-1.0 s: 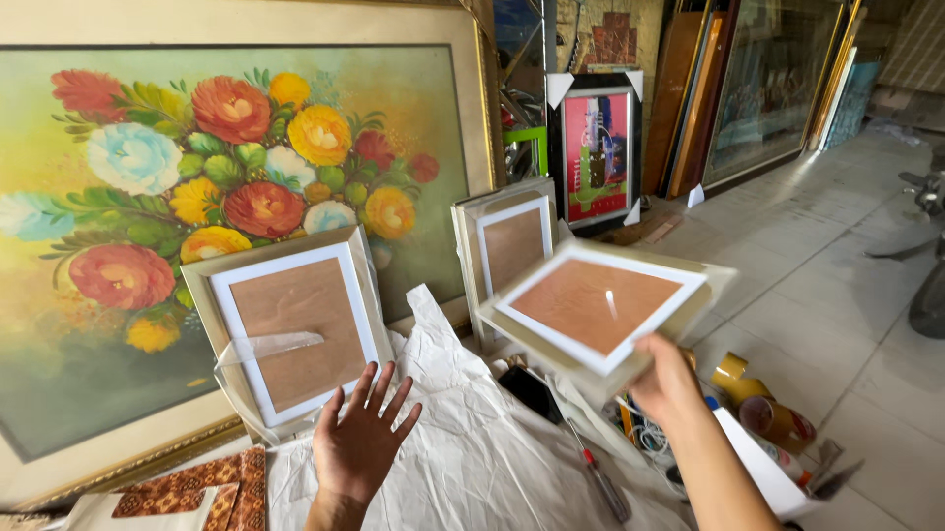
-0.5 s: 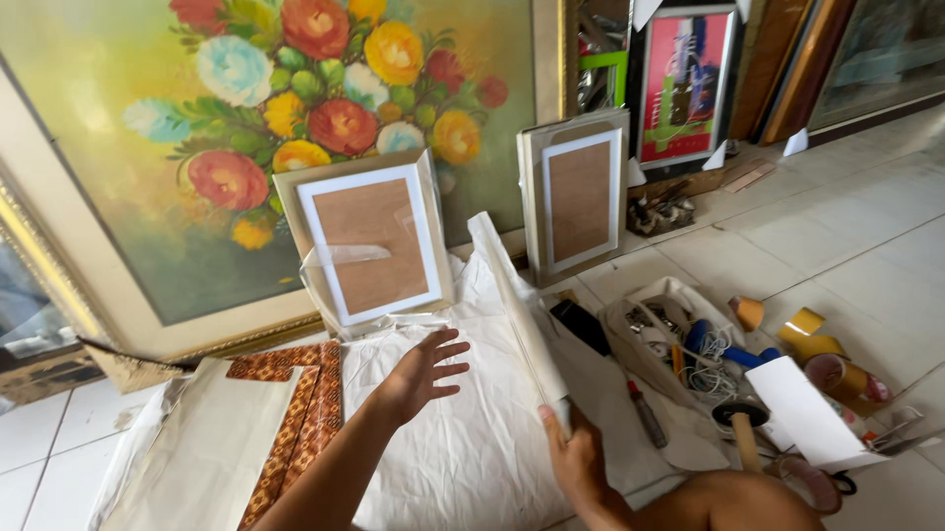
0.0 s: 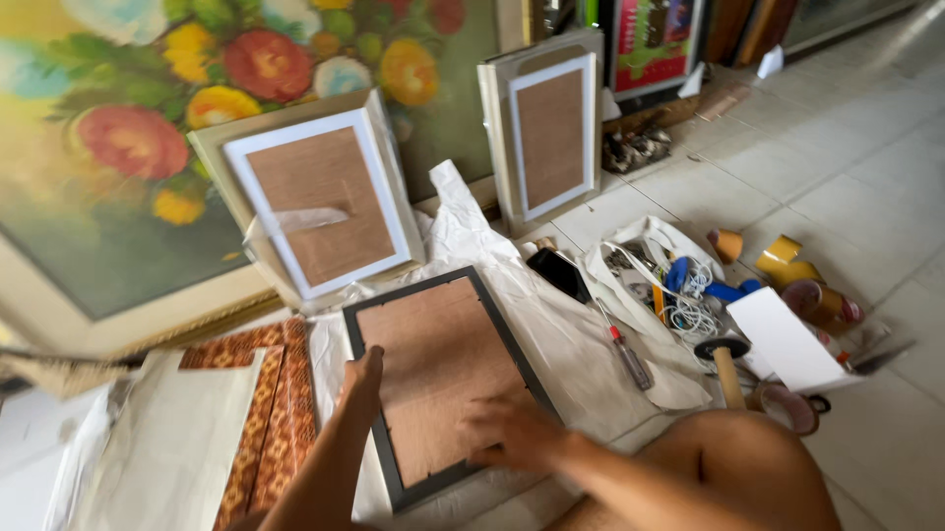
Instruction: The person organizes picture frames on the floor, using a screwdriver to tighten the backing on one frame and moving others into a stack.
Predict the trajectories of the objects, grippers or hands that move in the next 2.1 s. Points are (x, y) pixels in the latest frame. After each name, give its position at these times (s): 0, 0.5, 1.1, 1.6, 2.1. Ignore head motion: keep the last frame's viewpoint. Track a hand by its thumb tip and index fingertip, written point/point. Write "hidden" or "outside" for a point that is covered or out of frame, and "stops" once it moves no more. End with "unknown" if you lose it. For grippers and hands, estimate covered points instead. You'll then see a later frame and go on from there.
silver picture frame with black-edged brown backing: (440, 381) (421, 350) stops
left hand: (377, 356)/(368, 372) (531, 382)/(526, 337) (616, 264)/(611, 261) (617, 269)/(616, 264) (614, 261)/(619, 255)
right hand: (471, 459)/(461, 418) (689, 258)/(678, 258) (650, 279)/(644, 264) stops

